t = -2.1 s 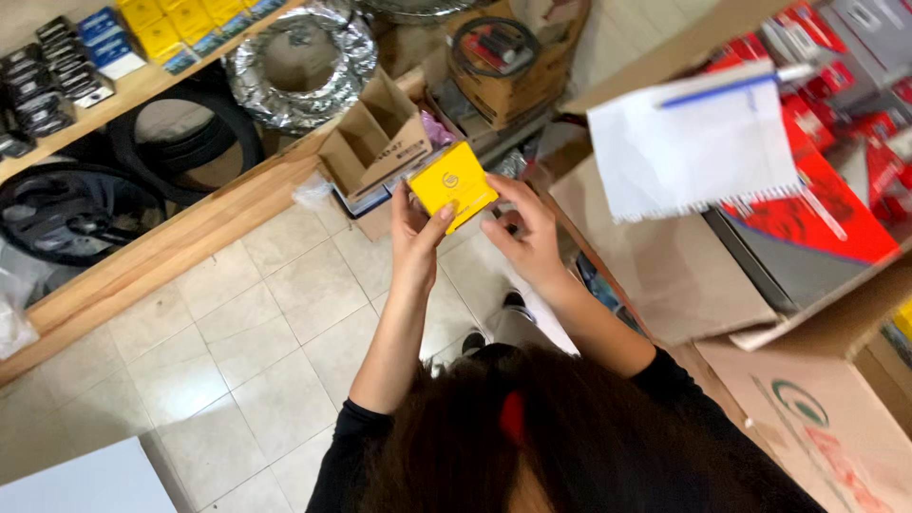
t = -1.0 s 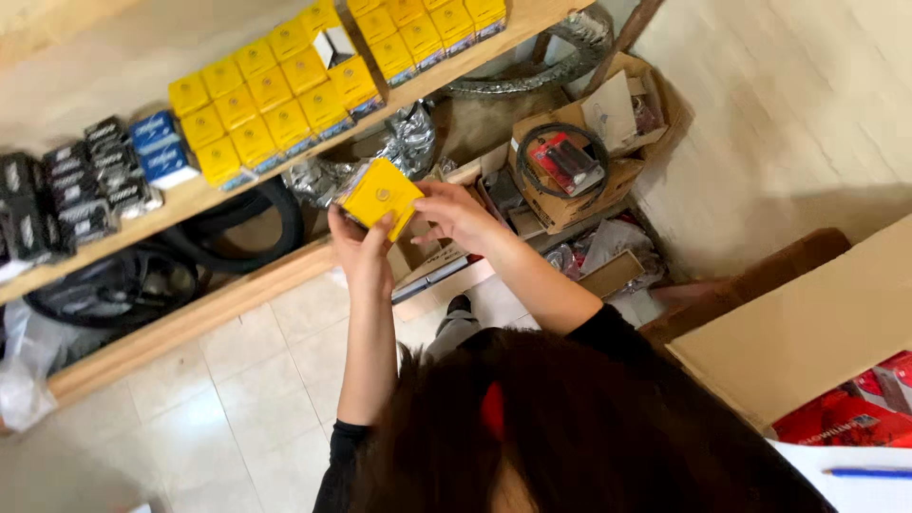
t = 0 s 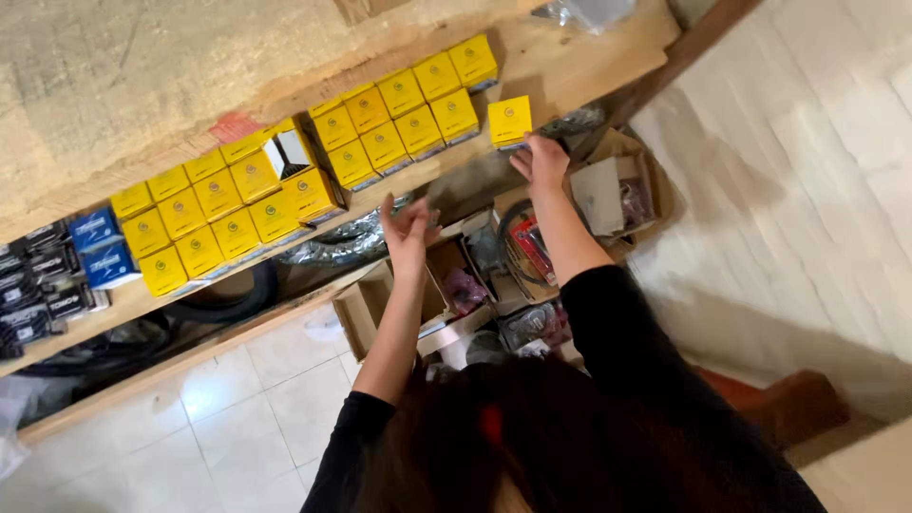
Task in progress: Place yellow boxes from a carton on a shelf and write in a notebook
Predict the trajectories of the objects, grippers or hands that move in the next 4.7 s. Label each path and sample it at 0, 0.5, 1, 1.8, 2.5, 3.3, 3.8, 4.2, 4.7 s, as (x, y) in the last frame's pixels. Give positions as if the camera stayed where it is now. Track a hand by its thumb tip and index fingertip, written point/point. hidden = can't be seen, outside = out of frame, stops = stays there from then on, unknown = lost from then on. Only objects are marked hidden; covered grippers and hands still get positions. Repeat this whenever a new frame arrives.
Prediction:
small yellow box: (510, 121) (489, 97) stops
left hand: (425, 214)/(387, 199) (430, 207)/(397, 194) (427, 239)/(410, 222) outside outside outside outside outside outside
right hand: (524, 131)/(531, 138) (506, 102)/(510, 104) (480, 177)/(470, 198) outside outside outside outside outside outside

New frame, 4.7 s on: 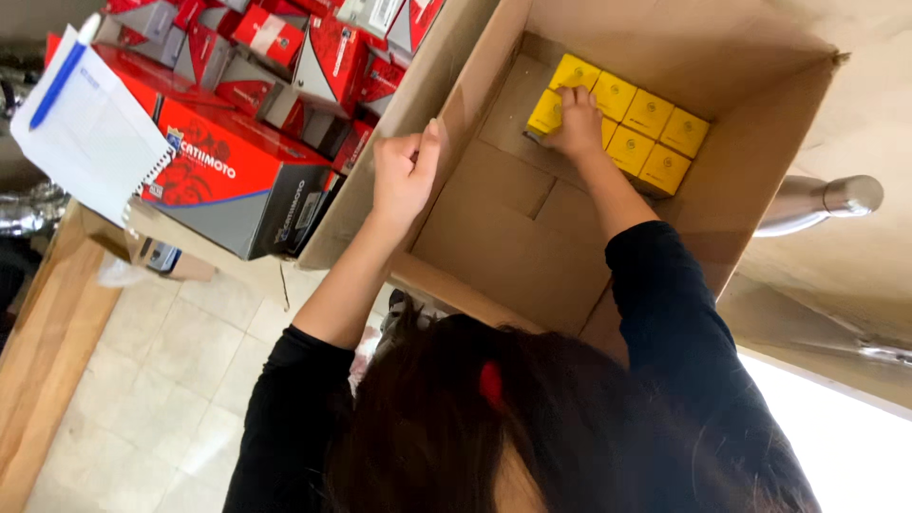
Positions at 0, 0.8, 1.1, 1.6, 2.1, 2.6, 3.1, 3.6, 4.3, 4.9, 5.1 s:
small yellow box: (549, 114) (536, 152) (527, 156) (368, 151) (15, 392) outside outside outside outside outside outside
left hand: (434, 125)/(407, 167) (360, 246)/(342, 281) (223, 322)/(216, 360) (5, 440)/(12, 477) outside outside outside outside outside outside outside
right hand: (541, 145)/(557, 93) (538, 173)/(535, 131) (523, 192)/(533, 142) (339, 187)/(349, 165) (29, 409)/outside outside outside outside outside outside outside

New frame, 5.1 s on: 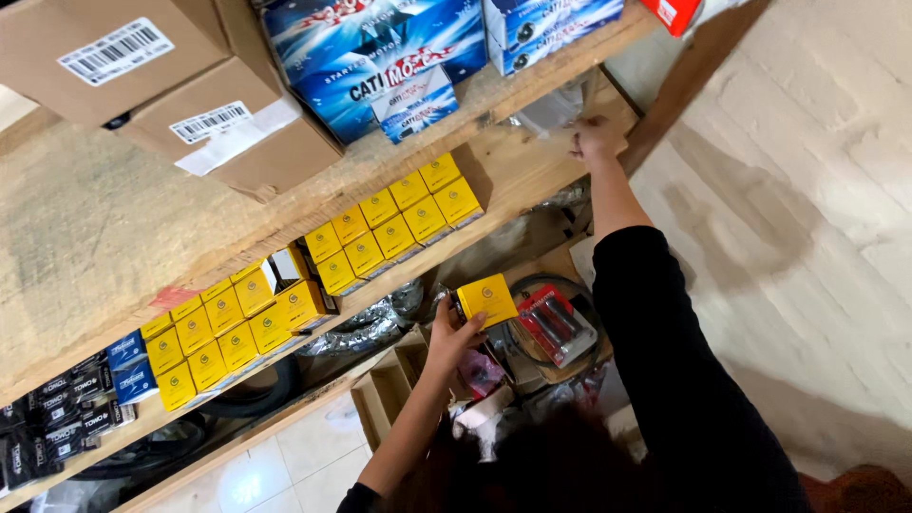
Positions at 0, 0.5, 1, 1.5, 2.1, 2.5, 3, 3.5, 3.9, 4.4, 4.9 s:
small yellow box: (486, 301) (489, 319) (444, 361) (434, 381) (431, 397) (437, 403) (481, 391) (510, 375) (529, 357) (519, 365) (509, 383)
clear plastic bag of parts with green cord: (553, 110) (539, 143) (537, 156) (545, 182) (545, 207) (553, 224) (585, 294) (572, 340) (574, 333) (576, 323) (573, 312)
left hand: (488, 314)/(453, 298) (496, 329)/(464, 307) (458, 357)/(432, 331) (448, 370)/(425, 342) (444, 382)/(421, 351) (452, 383)/(426, 355) (468, 377)/(442, 346) (479, 376)/(466, 349) (494, 364)/(485, 345) (488, 366)/(479, 347) (488, 381)/(474, 354)
right hand: (577, 120)/(575, 126) (557, 195)/(556, 199) (559, 183)/(570, 191) (571, 228)/(583, 205) (566, 258)/(552, 231) (579, 279)/(569, 238) (616, 353)/(621, 298) (592, 400)/(593, 360) (589, 383)/(588, 348) (587, 369)/(588, 352) (606, 357)/(622, 357)

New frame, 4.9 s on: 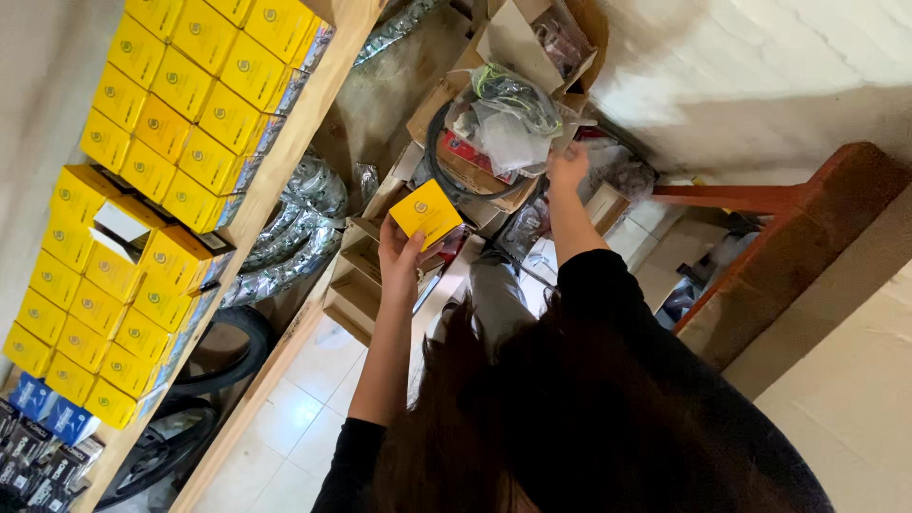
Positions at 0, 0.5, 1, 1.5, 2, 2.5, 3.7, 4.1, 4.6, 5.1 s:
small yellow box: (425, 214) (377, 271) (212, 421) (218, 243) outside hidden (18, 334) hidden hidden hidden
left hand: (424, 230)/(398, 209) (406, 242)/(375, 220) (322, 282)/(297, 254) (322, 207)/(299, 175) (281, 186)/(291, 173) (259, 205)/(270, 192) outside outside outside outside
right hand: (551, 148)/(569, 140) (540, 166)/(555, 159) (377, 246)/(368, 238) (384, 134)/(379, 142) outside outside outside outside outside outside

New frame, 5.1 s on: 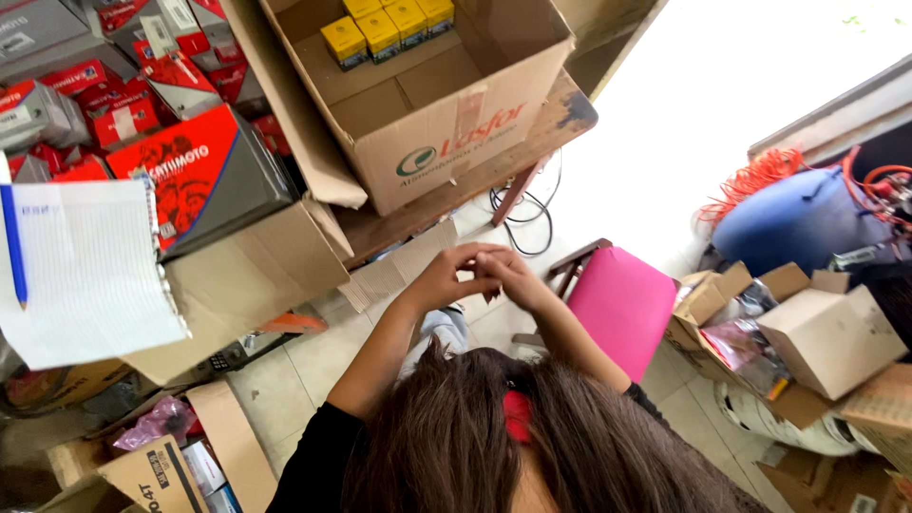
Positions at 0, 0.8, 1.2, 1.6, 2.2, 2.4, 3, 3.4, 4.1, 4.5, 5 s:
small yellow box: (343, 40) (343, 40) (343, 35) (342, 50) (393, 38) (427, 177) (346, 508) outside outside outside outside
left hand: (500, 289)/(505, 249) (414, 57)/(407, 45) (379, 42)/(373, 32) (350, 85)/(340, 71) (383, 290)/(372, 275) (401, 385)/(397, 372) outside outside outside outside outside
right hand: (475, 255)/(471, 281) (407, 54)/(421, 54) (372, 47)/(346, 21) (364, 56)/(335, 26) (434, 28)/(354, 38) (464, 170)/(390, 193) (383, 502)/outside outside outside outside outside

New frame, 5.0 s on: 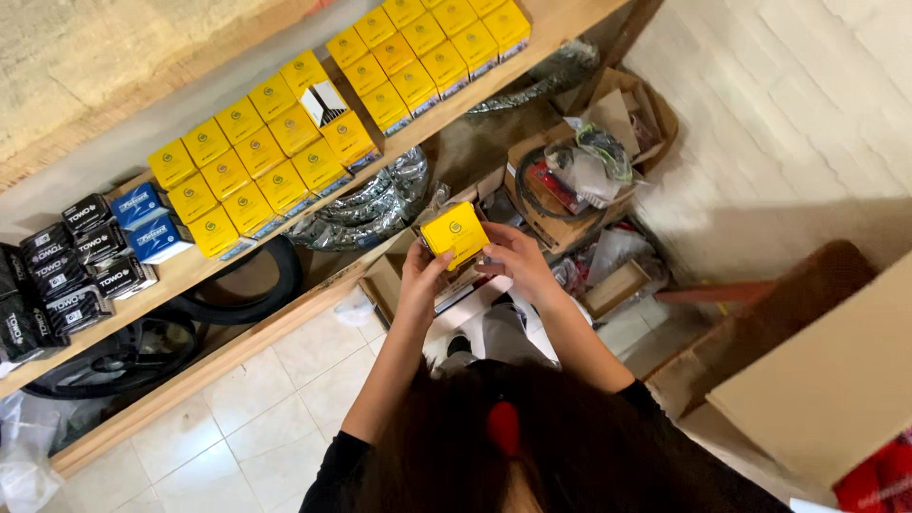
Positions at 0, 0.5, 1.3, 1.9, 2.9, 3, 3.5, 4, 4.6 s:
small yellow box: (455, 235) (439, 120) (410, 42) (418, 42) (418, 42) hidden hidden hidden hidden
left hand: (453, 251)/(439, 235) (444, 116)/(423, 129) (405, 33)/(403, 50) (436, 93)/(451, 117) (588, 491)/(603, 469) outside outside outside outside
right hand: (480, 247)/(480, 228) (530, 156)/(525, 146) (543, 142)/(536, 141) (528, 156)/(523, 155) (621, 495)/(605, 488) outside outside outside outside

